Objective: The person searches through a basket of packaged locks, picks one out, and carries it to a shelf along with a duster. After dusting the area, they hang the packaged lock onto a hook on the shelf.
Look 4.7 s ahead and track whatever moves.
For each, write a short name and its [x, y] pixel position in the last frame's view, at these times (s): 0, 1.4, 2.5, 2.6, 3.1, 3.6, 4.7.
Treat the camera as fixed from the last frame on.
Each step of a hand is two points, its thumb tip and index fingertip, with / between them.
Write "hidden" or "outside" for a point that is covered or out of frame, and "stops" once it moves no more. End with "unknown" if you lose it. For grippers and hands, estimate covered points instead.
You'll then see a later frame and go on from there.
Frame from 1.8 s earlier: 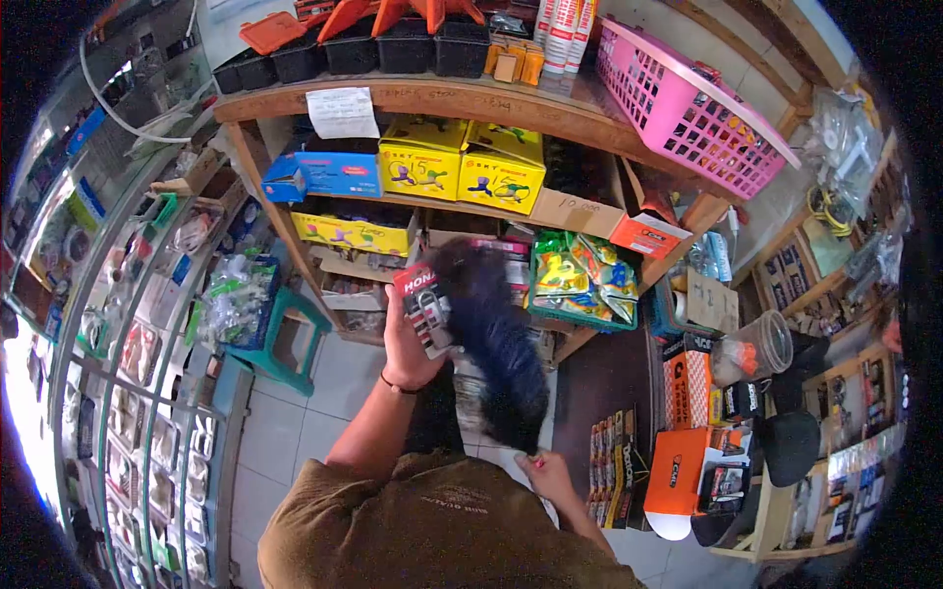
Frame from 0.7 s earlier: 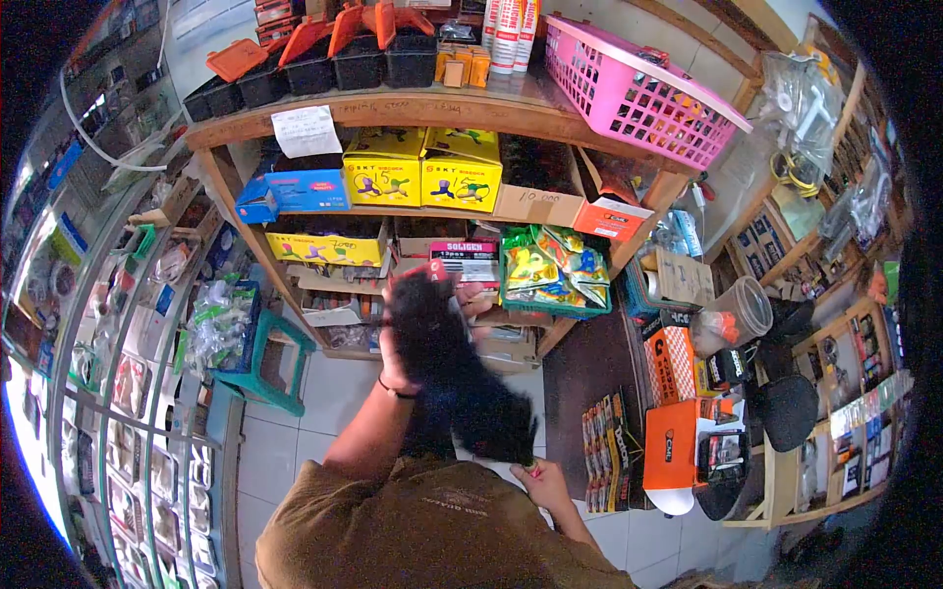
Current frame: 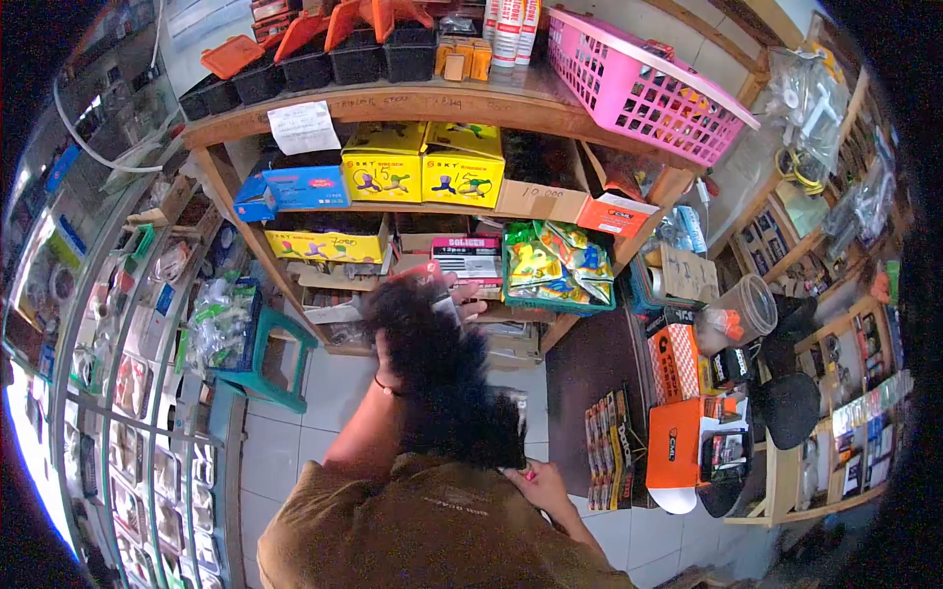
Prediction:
dark feather duster with pink handle: [448, 386] [438, 401] [447, 389] [505, 351] [512, 360] [502, 368] [482, 382]
padlock in red HONA pack: [441, 302] [444, 311] [436, 309] [418, 310] [430, 310] [438, 310] [434, 323]
left hand: [408, 283]/[456, 274] [416, 289]/[465, 279] [386, 283]/[444, 272] [372, 284]/[422, 272] [391, 282]/[439, 267] [404, 279]/[456, 264] [407, 300]/[432, 297]
right hand: [504, 472]/[525, 478] [509, 483]/[530, 490] [507, 474]/[523, 480] [509, 472]/[524, 481] [522, 470]/[536, 483] [522, 469]/[536, 484] [502, 436]/[506, 447]

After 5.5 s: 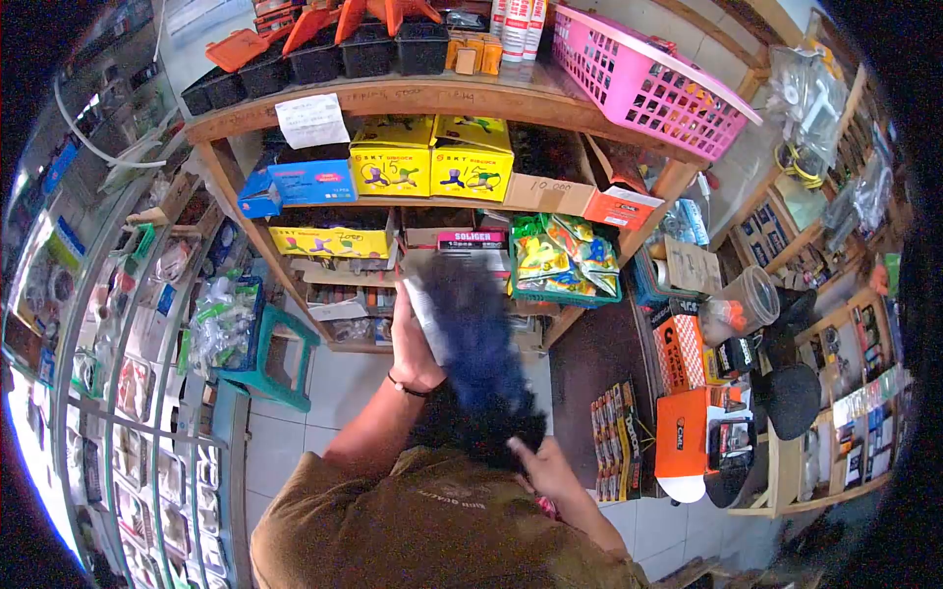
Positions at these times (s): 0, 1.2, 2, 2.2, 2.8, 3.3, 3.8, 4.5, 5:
dark feather duster with pink handle: [480, 368] [491, 369] [499, 381] [477, 394] [515, 371] [492, 378] [480, 384] [481, 388] [505, 372]
padlock in red HONA pack: [424, 317] [439, 311] [459, 319] [496, 316] [465, 319] [492, 304] [491, 304] [479, 305] [463, 315]
left hand: [408, 283]/[457, 267] [425, 273]/[478, 261] [472, 293]/[514, 281] [462, 288]/[510, 280] [448, 279]/[500, 270] [434, 272]/[498, 263] [441, 274]/[504, 270] stops
right hand: [506, 442]/[504, 453] [530, 433]/[522, 437] [534, 446]/[531, 456] [534, 446]/[527, 458] [542, 445]/[534, 458] [537, 439]/[528, 451] [530, 444]/[521, 457] [521, 446]/[516, 455] [529, 443]/[527, 460]

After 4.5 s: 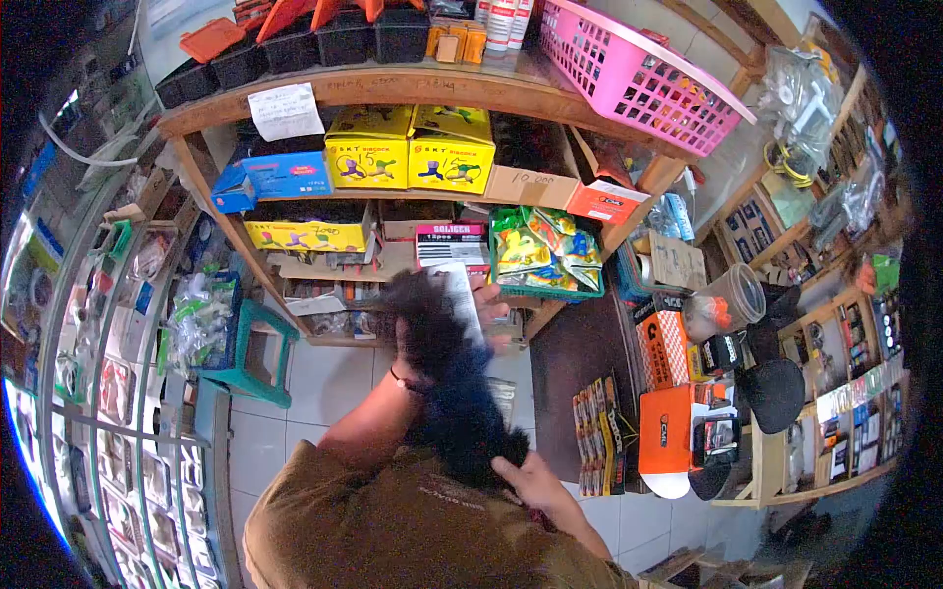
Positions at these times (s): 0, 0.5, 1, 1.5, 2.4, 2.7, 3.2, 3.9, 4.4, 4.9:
dark feather duster with pink handle: [460, 390] [485, 375] [511, 368] [523, 368] [469, 392] [454, 392] [462, 392] [512, 362] [508, 365] [490, 378]
padlock in red HONA pack: [457, 306] [439, 317] [450, 321] [454, 323] [471, 309] [477, 308] [473, 308] [444, 316] [446, 318] [428, 321]
left hand: [411, 278]/[472, 271] [419, 276]/[477, 268] [418, 283]/[476, 270] [418, 285]/[476, 273] [435, 277]/[491, 274] [445, 275]/[498, 273] [425, 275]/[493, 271] [401, 275]/[472, 267] [406, 280]/[473, 271] [398, 278]/[466, 271]

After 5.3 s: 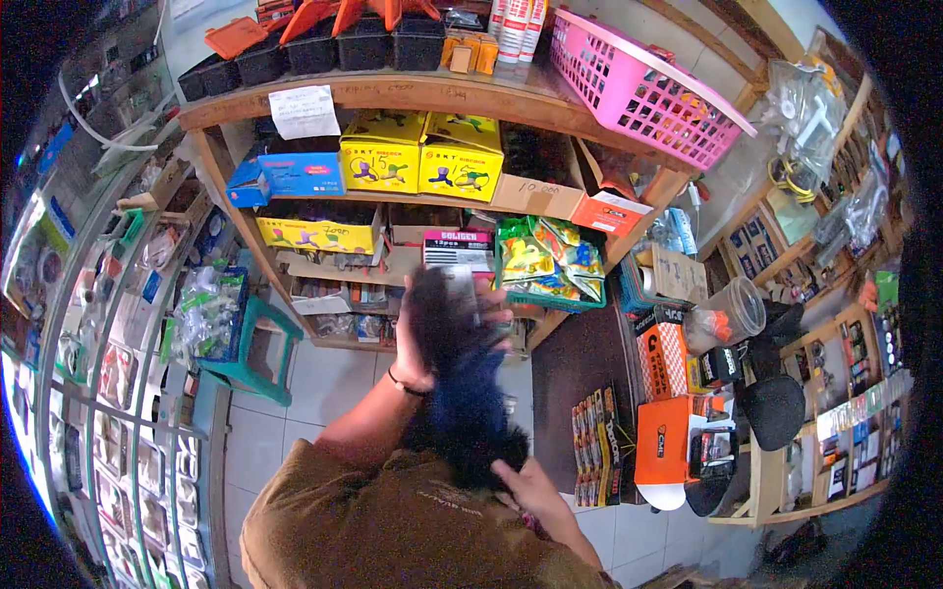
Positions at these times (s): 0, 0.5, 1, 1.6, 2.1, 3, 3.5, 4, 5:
dark feather duster with pink handle: [467, 386] [484, 380] [506, 369] [471, 386] [487, 382] [452, 383] [439, 383] [461, 379] [491, 370]
padlock in red HONA pack: [455, 305] [438, 320] [443, 322] [468, 307] [442, 320] [460, 302] [451, 299] [458, 303] [440, 312]
left hand: [409, 275]/[480, 275] [417, 279]/[480, 276] [415, 280]/[475, 275] [428, 277]/[491, 275] [423, 278]/[486, 276] [415, 270]/[477, 267] stops
right hand: [501, 457]/[496, 472] [504, 455]/[502, 475] [507, 456]/[498, 464] [503, 460]/[498, 468] [505, 460]/[496, 460] [506, 451]/[499, 458] [494, 450]/[491, 458] [501, 448]/[501, 457] [509, 450]/[511, 451]

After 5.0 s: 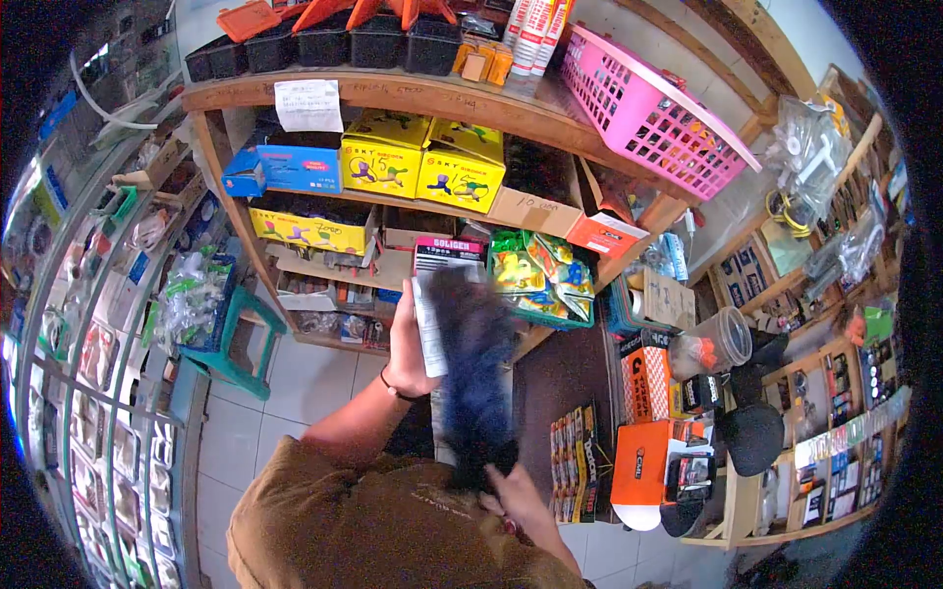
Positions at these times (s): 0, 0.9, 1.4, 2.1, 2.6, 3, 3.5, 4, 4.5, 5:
dark feather duster with pink handle: [477, 386] [458, 385] [437, 385] [378, 317] [392, 159] [400, 158] [409, 158] stops
padlock in red HONA pack: [432, 325] [437, 308] [448, 309] [284, 215] [239, 260] [237, 248] [264, 111] outside outside outside
left hand: [409, 278]/[473, 276] [407, 276]/[470, 271] [398, 270]/[466, 271] [300, 215]/[323, 207] [240, 237]/[251, 239] [245, 243]/[245, 226] [291, 142]/[261, 86] outside unknown
right hand: [490, 466]/[492, 467] [495, 456]/[487, 462] [482, 453]/[478, 453] [423, 419]/[423, 421] [386, 198]/[391, 195] [408, 146]/[413, 140] [426, 158]/[430, 135] outside outside unknown

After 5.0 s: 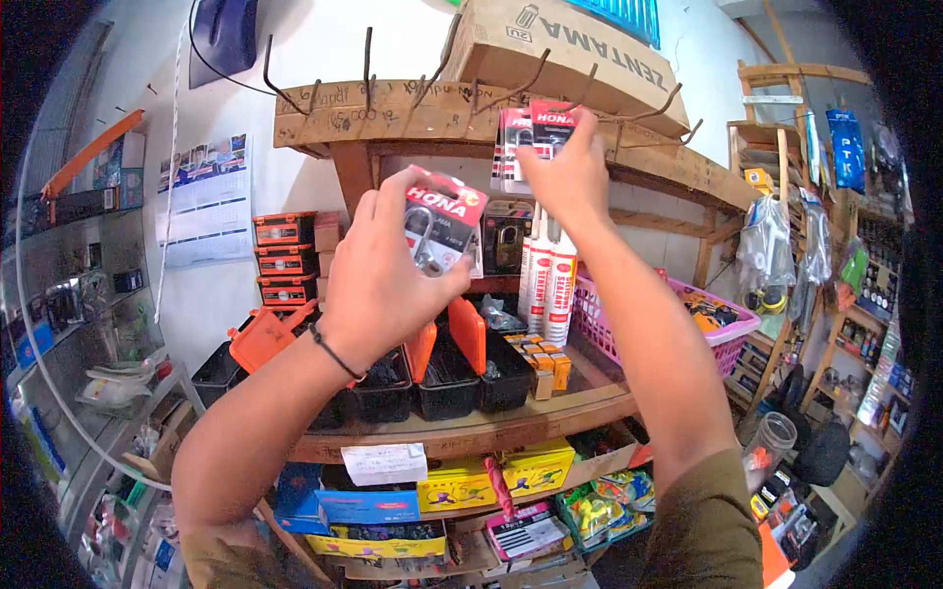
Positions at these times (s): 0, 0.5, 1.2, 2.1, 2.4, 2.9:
padlock in red HONA pack: [439, 227] [499, 183] [609, 106] [602, 117] [599, 122] hidden
padlock in red HONA pack: [553, 140] [592, 115] [679, 96] [635, 110] [646, 105] [589, 95]
left hand: [455, 258]/[419, 180] [521, 213]/[480, 139] [630, 132]/[592, 64] [628, 141]/[567, 89] [616, 152]/[583, 106] [584, 159]/[559, 122]
right hand: [525, 151]/[581, 116] [583, 119]/[625, 104] [701, 100]/[710, 90] [676, 130]/[689, 109] [699, 127]/[703, 112] [623, 121]/[653, 94]

